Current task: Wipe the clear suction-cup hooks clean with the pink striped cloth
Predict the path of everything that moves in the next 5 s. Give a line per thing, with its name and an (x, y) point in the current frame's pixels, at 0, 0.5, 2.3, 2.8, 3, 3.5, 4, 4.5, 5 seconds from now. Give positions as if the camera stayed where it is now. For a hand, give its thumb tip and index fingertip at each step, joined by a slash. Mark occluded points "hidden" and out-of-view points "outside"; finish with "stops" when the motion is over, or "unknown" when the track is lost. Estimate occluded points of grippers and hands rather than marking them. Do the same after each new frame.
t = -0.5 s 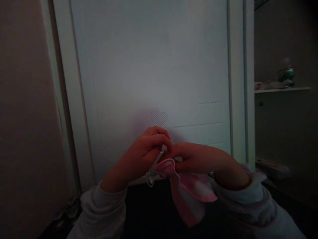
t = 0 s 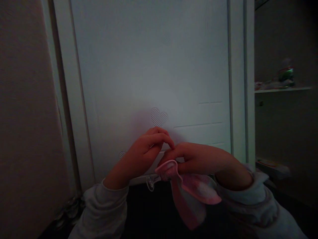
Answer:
pink and white striped cloth: (189, 190) (181, 177) hidden (183, 174) (181, 174) (174, 164) (169, 160) (176, 158) (179, 159)
small clear stemmed glass: (158, 178) (159, 160) (161, 145) (160, 142) (160, 141) (161, 145) (151, 139) (150, 138) (158, 139)
left hand: (162, 143)/(174, 153) (157, 138)/(161, 142) (163, 131)/(153, 145) (158, 126)/(148, 139) (157, 124)/(148, 138) (154, 127)/(149, 142) (142, 123)/(140, 139) (141, 123)/(140, 137) (148, 123)/(147, 138)
right hand: (169, 171)/(161, 180) (168, 159)/(162, 163) unknown

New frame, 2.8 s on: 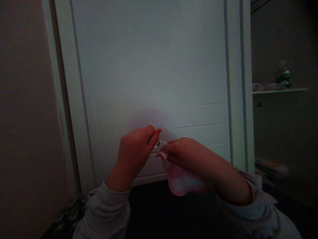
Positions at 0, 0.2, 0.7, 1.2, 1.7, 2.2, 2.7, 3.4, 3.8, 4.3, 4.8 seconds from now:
pink and white striped cloth: (183, 177) (180, 177) (173, 167) (169, 164) (175, 161) (178, 163) (177, 173) (178, 173) (181, 178) (192, 188) (181, 186)
small clear stemmed glass: (160, 146) (160, 145) (161, 149) (151, 143) (150, 142) (158, 143) (156, 142) (157, 141) (161, 144) (166, 148) (165, 147)
left hand: (158, 131)/(149, 144) (157, 129)/(148, 142) (154, 132)/(149, 146) (142, 128)/(141, 143) (142, 128)/(141, 141) (148, 128)/(147, 142) (146, 125)/(145, 140) (153, 126)/(151, 141) (152, 123)/(151, 141) (152, 131)/(149, 149) (151, 131)/(150, 148)
right hand: (162, 156)/(161, 160) (161, 155)/(160, 157) (169, 141)/(164, 144) (172, 136)/(169, 137) (176, 135)/(176, 132) (172, 136)/(170, 134) (167, 139)/(160, 142) (167, 142)/(158, 144) (167, 143)/(156, 145) (166, 150)/(172, 158) (165, 148)/(168, 156)

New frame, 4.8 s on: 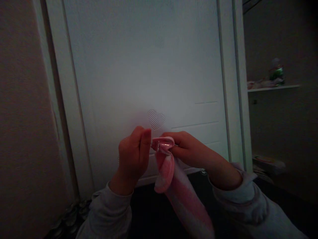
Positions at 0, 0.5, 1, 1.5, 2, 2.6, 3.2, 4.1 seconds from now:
pink and white striped cloth: (179, 185) (167, 176) (165, 176) (176, 176) (177, 172) (178, 173) (185, 170) (183, 170)
small clear stemmed glass: (162, 145) (160, 143) (157, 142) (155, 140) (154, 141) (153, 138) (155, 141) (158, 140)
left hand: (147, 130)/(147, 147) (148, 127)/(147, 144) (149, 124)/(147, 143) (149, 125)/(148, 142) (148, 122)/(151, 146) (143, 120)/(144, 143) (148, 127)/(139, 150) (152, 134)/(146, 147)
right hand: (162, 147)/(166, 155) (163, 144)/(155, 146) (161, 142)/(159, 135) (163, 141)/(156, 142) (164, 140)/(155, 141) (165, 140)/(158, 140) (166, 137)/(159, 140) (170, 140)/(160, 140)

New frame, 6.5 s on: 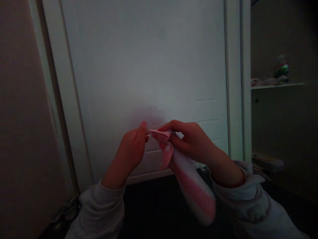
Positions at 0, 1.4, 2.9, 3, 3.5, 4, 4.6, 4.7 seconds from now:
pink and white striped cloth: (185, 173) (188, 181) (180, 163) (181, 163) (182, 172) (184, 177) (180, 177) (180, 166)
small clear stemmed glass: (153, 135) (150, 145) (153, 139) (153, 140) (151, 143) (148, 146) (150, 140) (151, 140)
left hand: (145, 122)/(146, 142) (147, 156)/(145, 147) (141, 124)/(141, 157) (144, 131)/(142, 157) (146, 151)/(146, 143) (141, 154)/(140, 148) (149, 145)/(146, 129) (144, 140)/(146, 129)
right hand: (167, 135)/(157, 134) (159, 142)/(157, 144) (169, 134)/(157, 135) (168, 135)/(157, 137) (168, 138)/(156, 139) (164, 143)/(154, 144) (162, 141)/(153, 141) (165, 138)/(154, 138)

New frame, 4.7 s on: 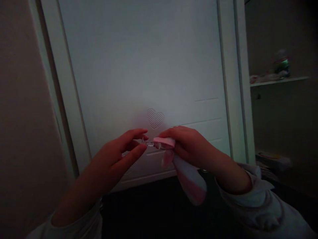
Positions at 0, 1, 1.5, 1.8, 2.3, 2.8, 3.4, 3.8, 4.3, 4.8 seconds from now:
pink and white striped cloth: (185, 170) (201, 197) (205, 193) (198, 190) (195, 186) (187, 185) (199, 191) (193, 181) (191, 190) (191, 185)
small clear stemmed glass: (155, 145) (163, 160) (163, 155) (164, 149) (160, 146) (154, 148) (161, 159) (157, 152) (157, 155) (155, 149)
left hand: (149, 146)/(149, 134) (156, 173)/(158, 162) (158, 161)/(161, 142) (156, 149)/(156, 169) (153, 145)/(157, 144) (149, 153)/(153, 149) (160, 175)/(154, 167) (154, 163)/(149, 160) (150, 155)/(147, 166) (151, 136)/(148, 160)
right hand: (169, 142)/(158, 142) (173, 163)/(175, 167) (173, 156)/(172, 156) (172, 151)/(169, 148) (168, 147)/(165, 132) (167, 147)/(161, 149) (167, 155)/(166, 158) (166, 151)/(163, 152) (165, 151)/(162, 153) (166, 147)/(160, 148)

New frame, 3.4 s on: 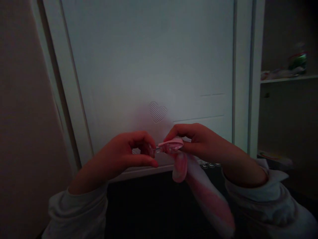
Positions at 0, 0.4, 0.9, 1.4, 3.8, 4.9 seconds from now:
pink and white striped cloth: (199, 183) (194, 173) (190, 181) (190, 176) (189, 184) (194, 183)
small clear stemmed glass: (161, 149) (157, 142) (157, 145) (155, 139) (162, 187) (166, 186)
left hand: (159, 165)/(153, 157) (153, 153)/(148, 150) (150, 144)/(146, 156) (151, 125)/(148, 149) unknown
right hand: (168, 145)/(166, 148) (167, 141)/(163, 142) (166, 142)/(162, 143) (167, 137)/(160, 138) (171, 190)/(166, 189) (175, 189)/(170, 187)

